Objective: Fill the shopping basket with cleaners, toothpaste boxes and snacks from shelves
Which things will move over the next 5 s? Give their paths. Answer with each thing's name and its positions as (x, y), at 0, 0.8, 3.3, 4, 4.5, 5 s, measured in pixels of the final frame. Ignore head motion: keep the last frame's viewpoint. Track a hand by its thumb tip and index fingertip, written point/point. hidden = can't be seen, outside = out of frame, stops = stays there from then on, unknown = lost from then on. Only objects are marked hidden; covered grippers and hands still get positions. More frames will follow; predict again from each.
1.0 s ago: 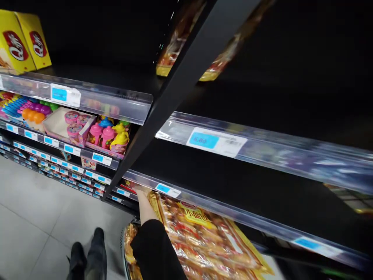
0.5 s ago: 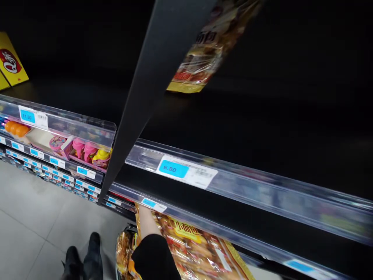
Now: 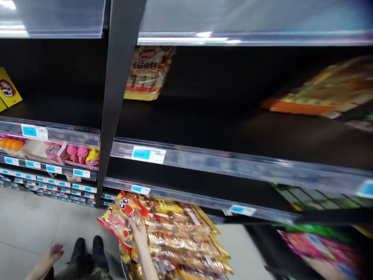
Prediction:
red and clear snack bag: (122, 219) (113, 248) (115, 249) (119, 247) (125, 246) (112, 251)
left hand: (73, 248)/(72, 248) (99, 252)/(105, 215) (97, 238)/(103, 205) (98, 257)/(103, 206) (104, 248)/(106, 214) (98, 262)/(110, 241)
right hand: (128, 213)/(129, 220) (127, 263)/(135, 232) (138, 265)/(139, 236) (142, 262)/(141, 238) (124, 262)/(134, 238) outside/(151, 264)

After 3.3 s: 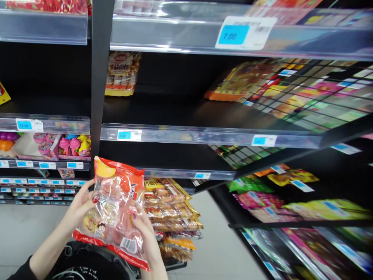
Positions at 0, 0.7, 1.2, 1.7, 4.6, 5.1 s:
red and clear snack bag: (114, 212) (116, 212) (121, 212) (111, 221) (163, 257) (163, 257)
red and yellow bag of colorful round sweets: hidden hidden hidden hidden (120, 183) (129, 192)
left hand: (99, 197)/(100, 179) (101, 211)/(100, 181) (105, 212)/(103, 190) (100, 230)/(109, 214) (111, 176)/(114, 181) unknown
right hand: (132, 212)/(131, 197) (135, 213)/(132, 200) (121, 217)/(127, 202) (133, 234)/(142, 217) unknown

